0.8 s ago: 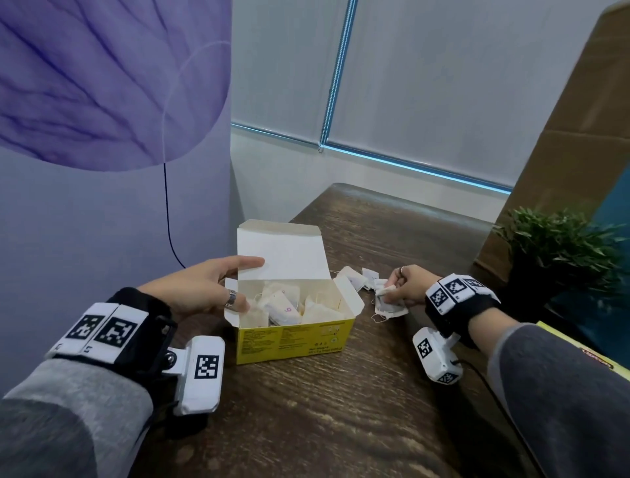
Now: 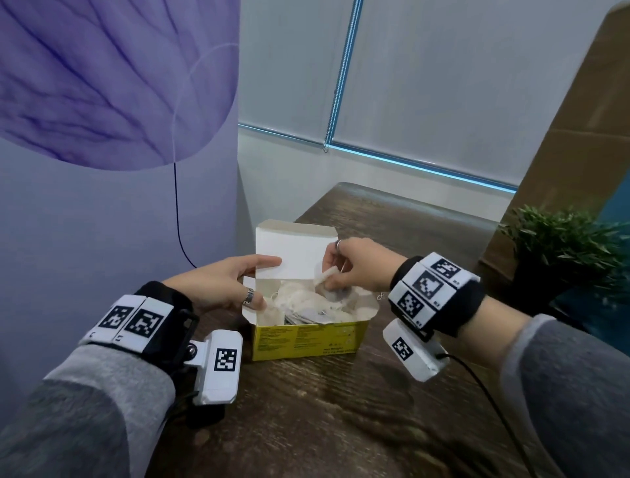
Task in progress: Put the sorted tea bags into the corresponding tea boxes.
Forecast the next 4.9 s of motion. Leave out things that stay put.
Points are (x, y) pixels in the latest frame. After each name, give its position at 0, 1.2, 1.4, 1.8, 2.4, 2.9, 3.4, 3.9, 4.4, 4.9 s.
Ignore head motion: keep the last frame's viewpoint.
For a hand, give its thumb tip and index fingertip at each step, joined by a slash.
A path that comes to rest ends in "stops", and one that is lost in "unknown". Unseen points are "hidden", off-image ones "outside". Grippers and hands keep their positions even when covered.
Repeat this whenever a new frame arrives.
white tea bag: (358, 275) (358, 275) (358, 275) (356, 277) (301, 301) (325, 275) (305, 258) (270, 293) (273, 296) hidden
left hand: (267, 311)/(284, 264) (258, 305)/(272, 260) (253, 302)/(267, 257) (245, 301)/(263, 261) (258, 306)/(272, 259) (258, 305)/(273, 260) (259, 305)/(274, 260) (263, 309)/(275, 264) (266, 303)/(276, 292) (266, 304)/(276, 286)
right hand: (322, 285)/(324, 274) (373, 249)/(374, 253) (360, 270)/(371, 257) (358, 288)/(362, 276) (288, 295)/(298, 295) (322, 262)/(317, 255) (305, 249)/(300, 242) (290, 303)/(275, 300) (325, 313)/(324, 312) (288, 297)/(286, 297)

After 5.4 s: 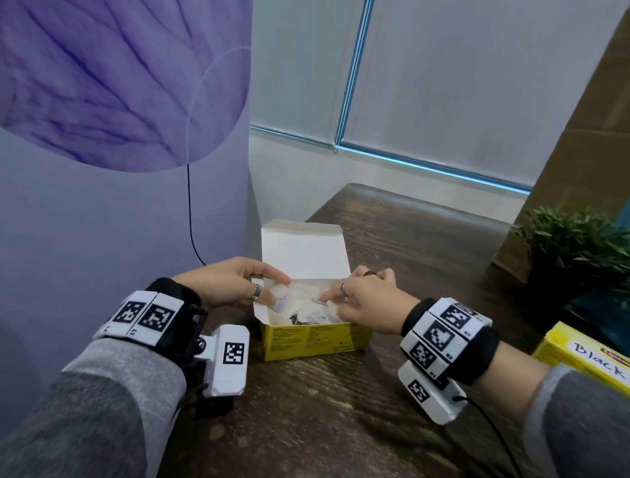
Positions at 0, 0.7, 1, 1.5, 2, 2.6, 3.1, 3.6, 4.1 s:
yellow Lipton box labeled Green Tea: (314, 324) (317, 325) (322, 325) (325, 325) (334, 331) (335, 331) (497, 411) outside outside
left hand: (279, 304)/(292, 285) (272, 295)/(273, 266) (280, 283)/(287, 266) (259, 303)/(299, 287) (295, 324)/(317, 295) (292, 324)/(319, 301) (415, 372)/(445, 352) (522, 429)/(561, 389) (524, 414)/(577, 373)
right hand: (334, 299)/(327, 315) (367, 291)/(369, 289) (370, 284)/(365, 290) (360, 321)/(355, 291) (362, 328)/(350, 284) (358, 344)/(348, 297) (503, 436)/(492, 388) outside outside

